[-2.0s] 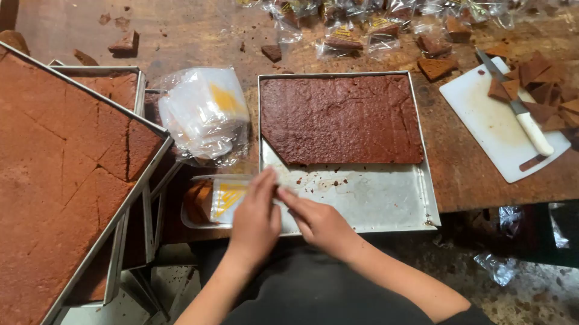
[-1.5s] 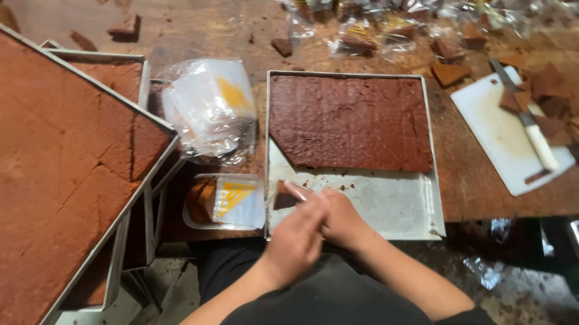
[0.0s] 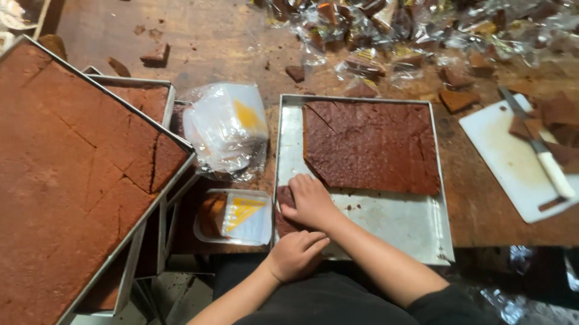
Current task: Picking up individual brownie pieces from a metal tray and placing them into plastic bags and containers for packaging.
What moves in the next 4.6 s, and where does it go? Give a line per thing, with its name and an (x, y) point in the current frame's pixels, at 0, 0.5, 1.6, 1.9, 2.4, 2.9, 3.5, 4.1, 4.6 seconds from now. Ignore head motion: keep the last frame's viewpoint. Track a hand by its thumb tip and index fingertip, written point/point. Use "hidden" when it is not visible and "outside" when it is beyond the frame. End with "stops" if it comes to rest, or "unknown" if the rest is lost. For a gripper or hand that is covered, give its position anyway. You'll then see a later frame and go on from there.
triangular brownie piece: (286, 194) (343, 206) (358, 227) (343, 231) (340, 81) hidden hidden hidden hidden
triangular brownie piece: hidden (316, 233) (316, 233) (316, 233) (316, 233) (335, 235) (335, 238) (317, 215) hidden
triangular brownie piece: hidden (307, 208) (307, 208) (307, 208) (307, 208) (317, 228) (335, 216) (336, 194) (331, 192)
small clear plastic bag: hidden hidden (249, 214) (250, 213) (345, 92) hidden hidden hidden hidden
small clear plastic bag: hidden hidden hidden hidden hidden (249, 214) (248, 211) (323, 221) hidden
left hand: (320, 251)/(328, 240) (272, 233)/(271, 231) (273, 232)/(266, 229) (268, 232)/(277, 217) (275, 231)/(272, 216) (271, 236)/(277, 228) (268, 232)/(280, 214) (311, 273)/(340, 251) (268, 240)/(264, 228)
right hand: (284, 206)/(294, 192) (338, 220)/(352, 201) (367, 240)/(364, 212) (347, 226)/(351, 217) (356, 180)/(377, 144) (342, 252)/(326, 226) (336, 251)/(337, 237) (330, 231)/(330, 209) (332, 221)/(328, 200)

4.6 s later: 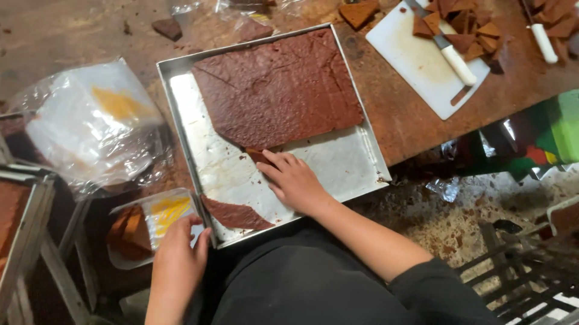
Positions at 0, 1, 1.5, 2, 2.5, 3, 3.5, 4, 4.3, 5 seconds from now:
triangular brownie piece: (258, 156) (279, 157) (260, 196) hidden hidden hidden hidden hidden hidden hidden
triangular brownie piece: (249, 218) (249, 218) (244, 204) (240, 190) (266, 199) (282, 169) (246, 200) hidden hidden hidden
triangular brownie piece: (220, 211) (220, 211) (220, 211) (222, 183) (243, 201) (280, 144) (229, 166) (229, 166) (217, 186) (225, 10)
small clear plastic bag: hidden (173, 209) (255, 207) hidden hidden hidden hidden hidden hidden hidden
small clear plastic bag: hidden hidden hidden hidden hidden (171, 215) (213, 205) hidden hidden hidden
small clear plastic bag: hidden hidden hidden hidden hidden hidden hidden hidden (160, 221) (228, 7)
left hand: (208, 232)/(199, 222) (185, 234)/(194, 210) (222, 238)/(242, 217) (205, 236)/(205, 238) (198, 236)/(199, 234) (195, 239)/(195, 240) (226, 231)/(224, 198) (211, 229)/(206, 225) (193, 229)/(194, 220) (268, 223)/(263, 201)
right hand: (271, 185)/(258, 165) (282, 164)/(279, 150) (279, 197)/(247, 187) (246, 196)/(245, 186) (269, 210)/(269, 199) (281, 166)/(290, 170) (263, 207)/(248, 195) (275, 142)/(253, 120) (233, 193)/(230, 177) (267, 92)/(268, 51)

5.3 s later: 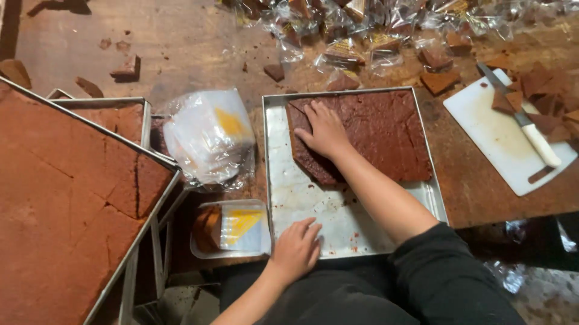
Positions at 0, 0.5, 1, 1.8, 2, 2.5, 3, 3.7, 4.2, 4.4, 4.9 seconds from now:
triangular brownie piece: hidden (284, 172) (344, 186) hidden hidden hidden hidden hidden hidden hidden hidden
triangular brownie piece: hidden hidden hidden (363, 208) (363, 208) (347, 201) (367, 201) hidden hidden hidden hidden
triangular brownie piece: hidden hidden (313, 215) (313, 215) (313, 215) (313, 215) (313, 215) (313, 215) (308, 212) (323, 209) (293, 230)
triangular brownie piece: hidden hidden (337, 227) (337, 227) (337, 227) (337, 227) (337, 227) (337, 227) (329, 215) (336, 212) (311, 244)
small clear plastic bag: hidden hidden hidden (289, 225) (308, 241) hidden hidden hidden hidden hidden hidden
left hand: (319, 241)/(318, 225) (317, 245)/(319, 236) (271, 235)/(266, 235) (286, 243)/(292, 214) (310, 260)/(321, 232) (267, 240)/(268, 240) (270, 247)/(284, 228) (265, 244)/(268, 242) (260, 242)/(265, 237) (265, 245)/(269, 240) (280, 244)/(284, 213)
right hand: (296, 130)/(306, 106) (284, 185)/(289, 165) (355, 182)/(348, 165) (300, 250)/(285, 233) (302, 243)/(289, 228) (351, 214)/(343, 190) (373, 207)/(368, 191) (357, 196)/(343, 178) (340, 224)/(338, 217) (348, 208)/(339, 181) (314, 252)/(297, 230)

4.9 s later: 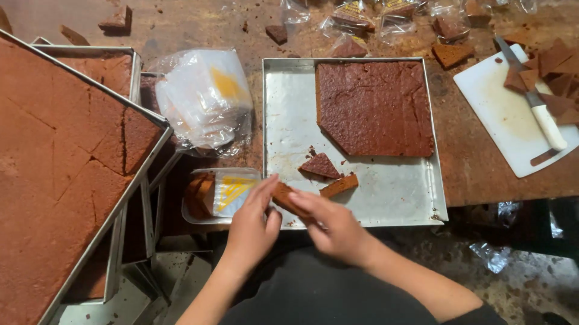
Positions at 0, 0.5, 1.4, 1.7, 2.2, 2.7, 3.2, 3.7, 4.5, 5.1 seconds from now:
triangular brownie piece: (319, 166) (319, 166) (319, 166) (321, 158) (281, 169) hidden hidden hidden hidden hidden
triangular brownie piece: (339, 186) (339, 186) (339, 186) (339, 186) (339, 186) (335, 187) (287, 185) (439, 62) hidden hidden
small clear plastic bag: hidden (236, 187) (394, 35) hidden hidden hidden hidden hidden hidden hidden
small clear plastic bag: hidden hidden hidden (237, 191) (287, 178) hidden hidden hidden hidden hidden
small clear plastic bag: hidden hidden hidden hidden hidden (238, 188) (270, 167) (444, 81) hidden hidden
left hand: (273, 211)/(278, 179) (264, 212)/(263, 204) (264, 205)/(258, 187) (261, 209)/(262, 204) (310, 220)/(322, 201) (262, 203)/(262, 201) (279, 196)/(284, 162) (311, 218)/(317, 185) (304, 216)/(314, 187) (296, 209)/(301, 186)
right hand: (306, 220)/(290, 197) (326, 173)/(335, 161) (386, 146)/(403, 110) (321, 170)/(321, 155) (296, 195)/(286, 165) (356, 196)/(346, 163) (300, 198)/(283, 166) (434, 137)/(441, 111) (312, 93)/(325, 62) (313, 203)/(309, 175)

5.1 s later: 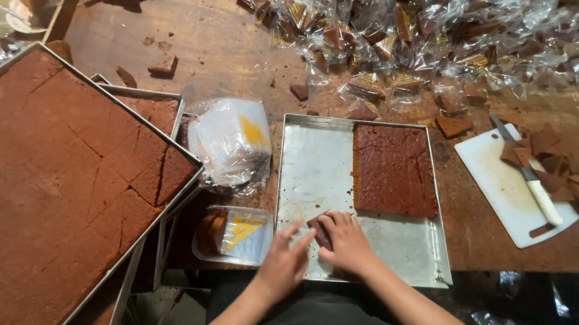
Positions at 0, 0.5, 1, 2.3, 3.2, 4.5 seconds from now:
triangular brownie piece: (320, 230) (319, 219) (318, 214) hidden hidden hidden
left hand: (306, 254)/(313, 232) (271, 251)/(269, 253) (269, 245)/(271, 242) (262, 262)/(271, 244) (263, 250)/(265, 247) (281, 243)/(272, 242)
right hand: (321, 250)/(319, 222) (322, 231)/(310, 210) (335, 230)/(330, 213) (324, 215)/(327, 197) (333, 256)/(339, 208) (345, 211)/(342, 199)

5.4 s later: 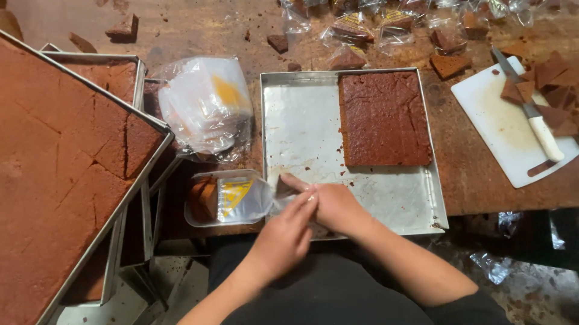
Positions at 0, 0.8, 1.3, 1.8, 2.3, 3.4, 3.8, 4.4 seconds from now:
triangular brownie piece: hidden hidden hidden (399, 158) (387, 165) (318, 193) (305, 182) (300, 187)
triangular brownie piece: hidden hidden hidden hidden (378, 165) (304, 203) (294, 209) (294, 209)
scored brownie chunk: hidden hidden hidden (365, 156) (358, 156) (346, 161) stops
small clear plastic bag: hidden (245, 181) (308, 210) hidden hidden hidden hidden hidden
small clear plastic bag: hidden hidden hidden hidden hidden (236, 195) (244, 194) (298, 191)
left hand: (307, 227)/(318, 196) (265, 201)/(274, 181) (308, 235)/(324, 203) (296, 228)/(308, 221) (302, 229)/(311, 224) (257, 210)/(257, 207) (253, 221)/(265, 198) (279, 213)/(286, 187)
right hand: (302, 204)/(281, 177) (313, 204)/(306, 185) (314, 213)/(291, 196) (414, 169)/(416, 133) (386, 182)/(403, 161) (305, 200)/(307, 197) (309, 198)/(315, 174) (320, 187)/(300, 179)

